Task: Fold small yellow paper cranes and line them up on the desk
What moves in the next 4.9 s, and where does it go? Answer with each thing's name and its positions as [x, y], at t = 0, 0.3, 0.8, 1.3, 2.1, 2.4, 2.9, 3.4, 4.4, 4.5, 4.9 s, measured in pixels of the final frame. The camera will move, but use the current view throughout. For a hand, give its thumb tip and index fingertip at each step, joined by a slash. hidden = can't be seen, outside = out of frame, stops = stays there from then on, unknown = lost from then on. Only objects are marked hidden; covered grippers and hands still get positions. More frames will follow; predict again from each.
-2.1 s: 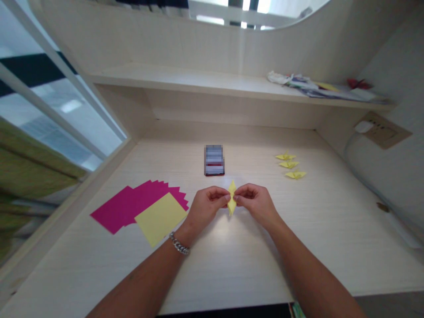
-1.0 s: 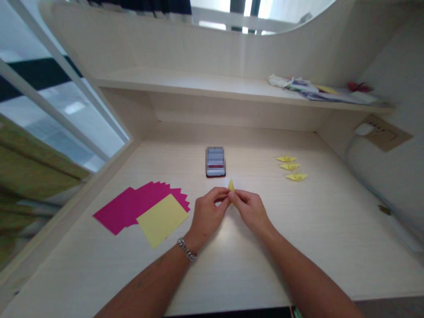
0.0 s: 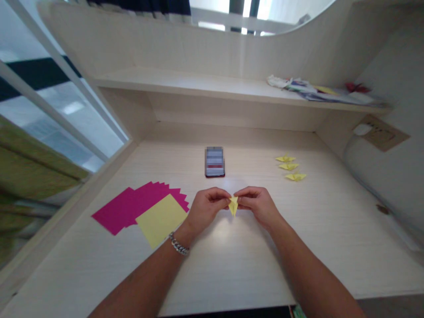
yellow paper crane: [234, 205] [233, 205] [233, 208] [230, 210] [235, 195] [233, 191] [232, 187] [230, 182] [233, 198] [232, 198] [228, 189]
left hand: [231, 201]/[231, 199] [230, 202]/[232, 200] [232, 200]/[233, 200] [231, 202]/[227, 195] [234, 196]/[233, 200] [236, 193]/[233, 185] [234, 192]/[232, 189] [231, 185]/[229, 183] [234, 196]/[232, 197] [233, 195]/[231, 196] [230, 191]/[226, 191]
right hand: [236, 200]/[235, 196] [236, 198]/[235, 195] [236, 200]/[233, 197] [233, 202]/[231, 196] [237, 196]/[236, 197] [240, 199]/[238, 195] [236, 195]/[234, 188] [232, 186]/[233, 184] [232, 189]/[232, 191] [231, 188]/[232, 190] [230, 190]/[231, 187]

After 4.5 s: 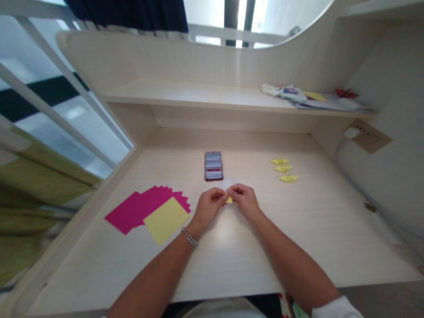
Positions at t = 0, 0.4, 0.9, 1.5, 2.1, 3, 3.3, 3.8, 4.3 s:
yellow paper crane: [229, 200] [225, 192] [226, 191] [225, 195] [228, 202] [227, 205] [227, 206] [226, 200] [226, 200]
left hand: [230, 197]/[228, 198] [227, 194]/[224, 194] [226, 193]/[224, 191] [225, 194]/[227, 196] [228, 199]/[229, 202] [230, 201]/[229, 205] [229, 201]/[229, 205] [228, 196]/[228, 199] [228, 197]/[228, 197]
right hand: [228, 191]/[229, 193] [227, 193]/[228, 190] [229, 193]/[229, 190] [228, 196]/[228, 192] [231, 198]/[229, 194] [231, 202]/[231, 202] [231, 201]/[230, 201] [231, 200]/[229, 199] [232, 200]/[226, 200]

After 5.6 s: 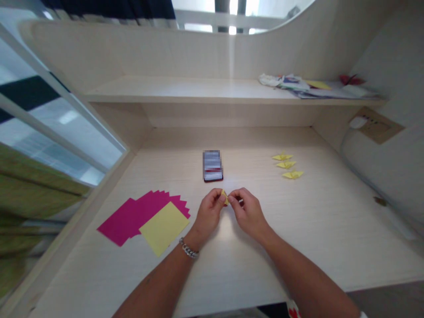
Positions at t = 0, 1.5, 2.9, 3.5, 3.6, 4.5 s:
right hand: [232, 198]/[229, 200] [235, 196]/[233, 199] [231, 198]/[228, 200] [232, 202]/[232, 208] [232, 203]/[232, 208] [235, 195]/[234, 203]

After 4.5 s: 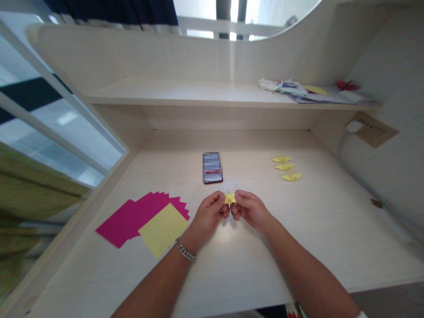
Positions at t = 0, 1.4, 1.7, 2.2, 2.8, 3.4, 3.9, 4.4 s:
yellow paper crane: [230, 199] [229, 196] [230, 197] [231, 196] [231, 194] [228, 187] [230, 188] [247, 178]
left hand: [226, 196]/[227, 204] [223, 195]/[221, 202] [223, 195]/[222, 202] [227, 197]/[226, 205] [224, 194]/[224, 201] [219, 191]/[220, 198] [221, 194]/[219, 201] [234, 205]/[230, 209]
right hand: [235, 196]/[234, 204] [240, 187]/[242, 202] [243, 187]/[246, 203] [237, 189]/[238, 197] [238, 187]/[239, 195] [234, 195]/[238, 192] [236, 192]/[235, 192] [253, 181]/[253, 183]

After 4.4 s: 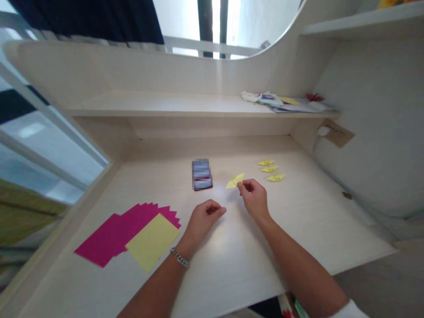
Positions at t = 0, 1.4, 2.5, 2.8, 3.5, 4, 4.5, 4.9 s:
yellow paper crane: [235, 182] [283, 187] stops
yellow paper sheet: [152, 241] [152, 241] [152, 241] [155, 241] [191, 219] [221, 211] stops
left hand: [224, 209]/[221, 213] [230, 218]/[229, 220] [145, 241]/[138, 237] [147, 241]/[139, 241] [180, 218]/[180, 230] [207, 222]/[204, 233] [204, 213]/[201, 210] [212, 211]/[209, 204]
right hand: [241, 184]/[241, 186] [287, 192]/[288, 190] [231, 203]/[231, 205] [231, 203]/[231, 206] [225, 207]/[224, 206] [233, 202]/[229, 200] [238, 198]/[234, 197] [237, 202]/[234, 199]

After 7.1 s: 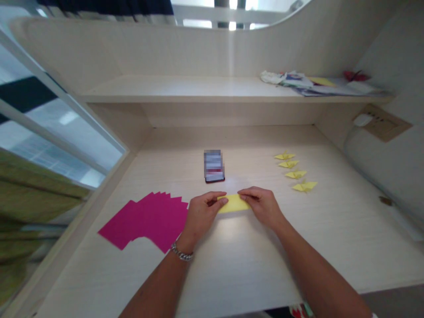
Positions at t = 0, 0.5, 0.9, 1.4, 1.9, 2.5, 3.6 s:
yellow paper sheet: [233, 203] [234, 204] [234, 204] [233, 217] [231, 214] [232, 211] [228, 200]
left hand: [226, 200]/[226, 195] [228, 201]/[226, 192] [227, 201]/[227, 194] [230, 209]/[232, 209] [235, 206]/[236, 206] [234, 202]/[234, 203] [225, 193]/[226, 193]
right hand: [242, 197]/[237, 195] [244, 198]/[238, 195] [243, 198]/[237, 195] [240, 205]/[233, 207] [239, 199]/[237, 195] [239, 195]/[238, 189] [231, 190]/[232, 195]

